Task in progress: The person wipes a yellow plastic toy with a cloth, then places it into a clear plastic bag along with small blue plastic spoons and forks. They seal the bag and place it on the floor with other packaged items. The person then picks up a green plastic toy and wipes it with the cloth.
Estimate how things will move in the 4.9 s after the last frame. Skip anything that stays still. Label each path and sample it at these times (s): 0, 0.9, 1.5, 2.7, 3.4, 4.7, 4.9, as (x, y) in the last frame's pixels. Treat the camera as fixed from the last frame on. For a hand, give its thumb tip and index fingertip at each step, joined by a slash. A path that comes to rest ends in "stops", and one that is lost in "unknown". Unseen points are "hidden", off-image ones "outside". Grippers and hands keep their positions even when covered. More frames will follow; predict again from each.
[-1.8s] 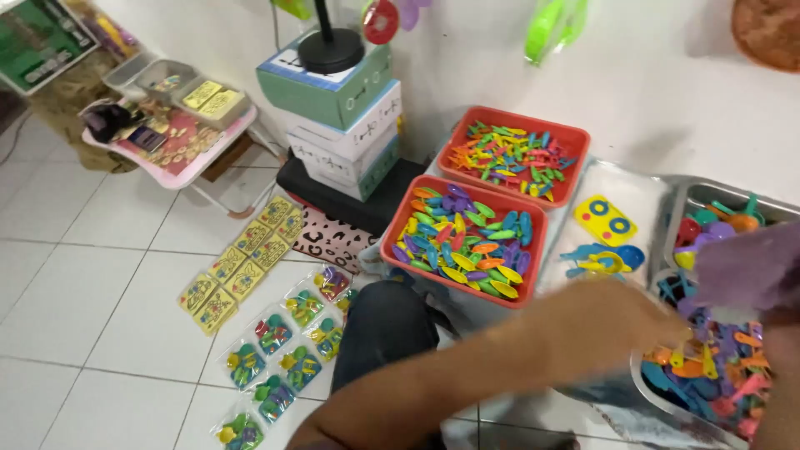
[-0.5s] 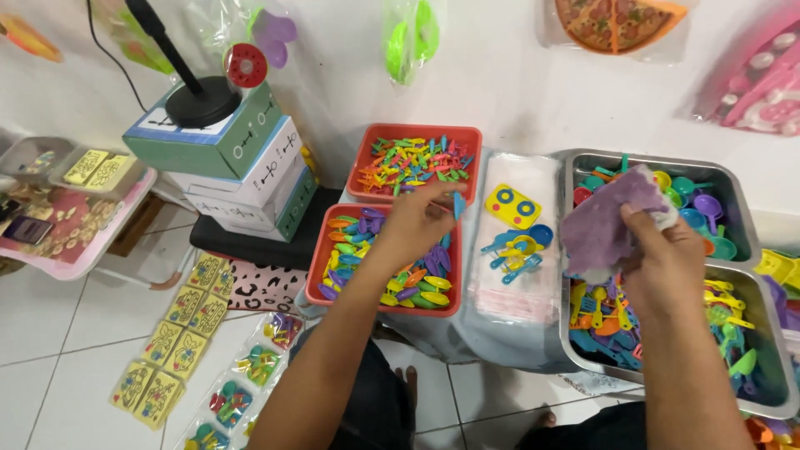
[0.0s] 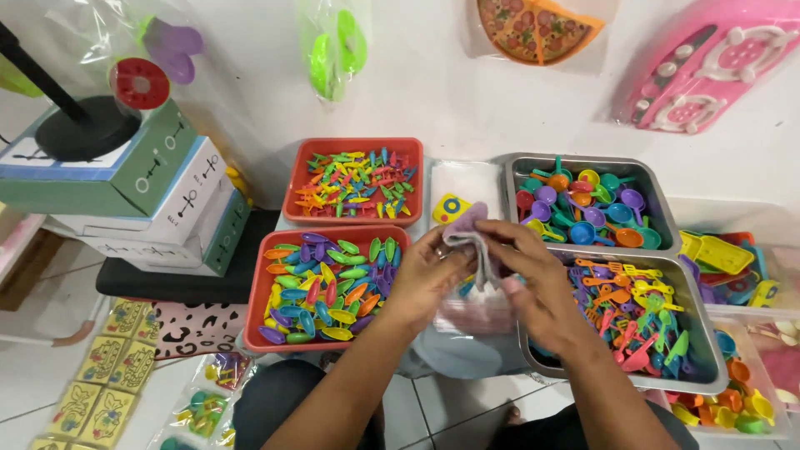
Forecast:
purple cloth: (472, 244) (474, 272) (488, 264) (483, 261) (486, 285) stops
small blue toy piece: hidden hidden hidden (450, 237) (490, 257) (500, 251) (480, 250)
left hand: (473, 252)/(470, 228) (460, 267)/(464, 249) (482, 287)/(482, 262) (464, 257)/(466, 249) (465, 270)/(473, 256) (465, 270)/(477, 253) (478, 275)/(473, 253)
right hand: (495, 271)/(475, 245) (475, 267)/(475, 264) (486, 256)/(495, 292) (482, 261)/(479, 255) (478, 279)/(476, 271) (477, 277)/(482, 267) (484, 282)/(481, 256)

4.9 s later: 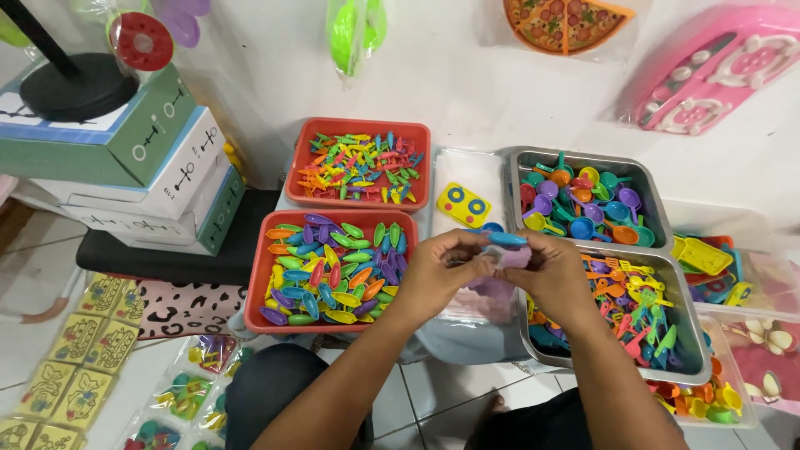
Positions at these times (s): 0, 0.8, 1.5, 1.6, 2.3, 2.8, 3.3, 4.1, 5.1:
purple cloth: (502, 273) (549, 233) (581, 226) (585, 233) (506, 163) stops
small blue toy piece: (506, 239) (488, 199) (499, 229) (497, 225) (434, 205) stops
clear plastic bag: hidden hidden hidden hidden hidden hidden (468, 277) (490, 274) (453, 203)
bunch of blue toy cutlery: hidden (507, 262) (507, 262) (507, 262) (462, 249) (456, 225) (467, 228) stops
small yellow toy utensils: hidden (491, 254) (491, 254) (491, 254) (463, 250) (447, 221) (432, 236) stops
left hand: (498, 265)/(492, 242) (478, 212)/(473, 208) (499, 248)/(507, 224) (481, 259)/(487, 237) (453, 336)/(450, 305) (443, 317)/(451, 305) (424, 261)/(449, 234) (468, 265)/(477, 262) (347, 174)/(440, 170)
right hand: (497, 273)/(496, 247) (576, 213)/(566, 209) (608, 212)/(603, 242) (606, 216)/(607, 239) (483, 271)/(477, 236) (466, 241)/(461, 217) (478, 270)/(473, 270) (476, 260)/(478, 248) (488, 243)/(492, 241)

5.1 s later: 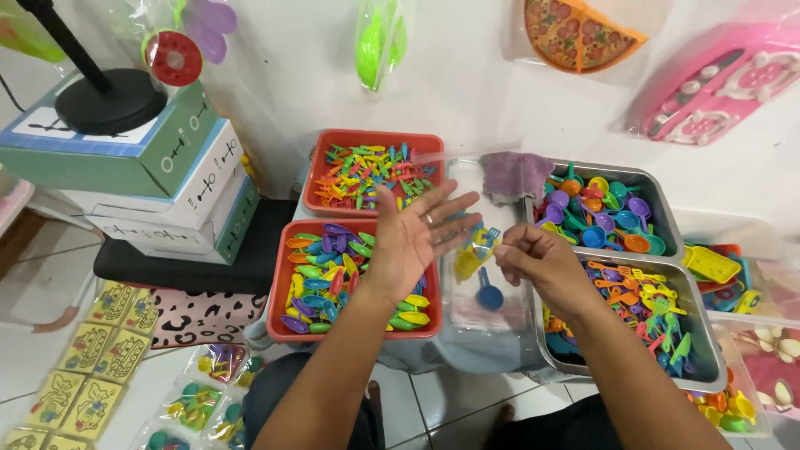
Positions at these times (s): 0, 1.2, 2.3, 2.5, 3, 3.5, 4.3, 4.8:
yellow toy stove: (472, 254) (472, 254) (535, 193) (542, 230) (515, 245) (519, 247) (606, 207) (567, 207)
clear plastic bag: (465, 212) (426, 202) (454, 240) (480, 256) (485, 254) (492, 258) (487, 285) (494, 288)
left hand: (369, 185)/(454, 181) (430, 195)/(434, 188) (444, 207)/(450, 194) (464, 226)/(479, 218) (497, 251)/(493, 225) (494, 255)/(484, 224) (504, 264)/(518, 258) (507, 272)/(515, 265)
right hand: (500, 251)/(504, 249) (495, 261)/(498, 215) (554, 219)/(579, 163) (581, 256)/(594, 193) (556, 251)/(560, 187) (535, 261)/(547, 200) (625, 226)/(624, 197) (577, 227)/(589, 197)

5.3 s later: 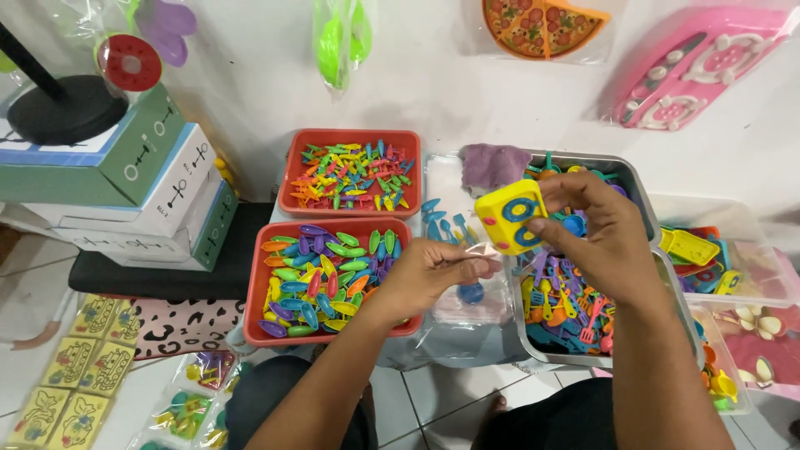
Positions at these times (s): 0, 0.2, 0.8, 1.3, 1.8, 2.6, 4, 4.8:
yellow toy stove: (512, 217) (515, 219) (516, 226) (506, 240) (495, 245) (487, 252) (471, 254) (478, 271)
clear plastic bag: (469, 288) (468, 287) (469, 283) (471, 286) (471, 283) (474, 282) (469, 259) (484, 250)
left hand: (483, 269)/(492, 263) (480, 271)/(493, 265) (486, 270)/(497, 255) (484, 269)/(493, 264) (479, 255)/(486, 249) (478, 255)/(482, 247) (470, 250)/(479, 237) (488, 257)/(498, 243)
right hand: (535, 231)/(540, 186) (540, 228)/(539, 194) (532, 223)/(527, 200) (520, 234)/(517, 214) (506, 245)/(502, 217) (492, 249)/(488, 206) (510, 248)/(511, 232) (505, 272)/(502, 242)

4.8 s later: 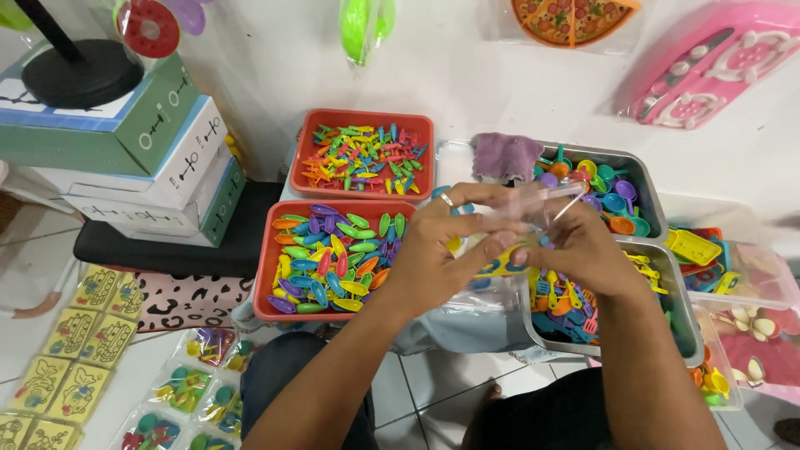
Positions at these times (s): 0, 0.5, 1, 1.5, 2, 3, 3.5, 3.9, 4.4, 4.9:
yellow toy stove: (495, 259) (486, 261) (506, 252) (500, 240) (491, 198) (495, 234) (484, 243) (471, 243) (459, 313) (467, 313)
clear plastic bag: (502, 238) (496, 224) (503, 208) (499, 183) (471, 157) (486, 179) (491, 183) (496, 206) (463, 260) (473, 262)
bunch of blue toy cutlery: (463, 215) (463, 215) (463, 215) (463, 215) (463, 215) (463, 215) (463, 215) (463, 215) (463, 215) (488, 216)
left hand: (511, 244)/(522, 230) (497, 228)/(497, 179) (483, 228)/(495, 220) (478, 217)/(485, 205) (479, 214)/(469, 176) (477, 219)/(484, 208) (474, 213)/(481, 200) (478, 218)/(489, 202) (461, 211)/(469, 205) (464, 212)/(471, 207)
right hand: (520, 261)/(519, 231) (507, 249)/(499, 240) (519, 232)/(520, 220) (515, 248)/(518, 212) (515, 228)/(523, 172) (510, 239)/(508, 207) (512, 234)/(505, 215) (493, 253)/(482, 236) (502, 282)/(483, 250) (473, 243)/(465, 222)

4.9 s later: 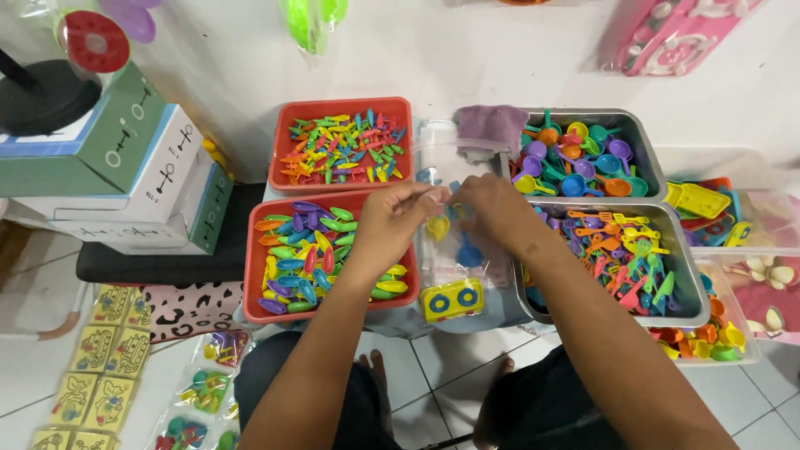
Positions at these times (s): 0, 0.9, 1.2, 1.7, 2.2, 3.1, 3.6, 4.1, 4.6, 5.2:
yellow toy stove: (452, 300) (451, 305) (456, 308) (454, 307) (455, 308) (468, 271) (475, 259) (472, 256) (470, 254) (464, 255)
clear plastic bag: (455, 247) (457, 244) (466, 246) (464, 246) (470, 245) (487, 217) (490, 210) (489, 201) (492, 186) (488, 193)
bunch of blue toy cutlery: (456, 200) (570, 128) (533, 150) (498, 183) (481, 206) (493, 196) (484, 215) (494, 194) (481, 209) (480, 215)
left hand: (440, 197)/(448, 190) (455, 216)/(467, 202) (472, 230)/(483, 213) (471, 230)/(480, 212) (470, 228)/(477, 217) (486, 258)/(498, 237) (479, 253)/(485, 244) (479, 255)/(489, 235) (479, 247)/(482, 234) (476, 237)/(482, 234)
right hand: (464, 225)/(453, 205) (618, 137)/(623, 116) (575, 155)/(582, 137) (533, 176)/(531, 157) (508, 187)/(503, 169) (517, 187)/(523, 169) (512, 197)/(509, 166) (521, 173)/(527, 156) (508, 185)/(506, 165) (515, 188)/(511, 159)

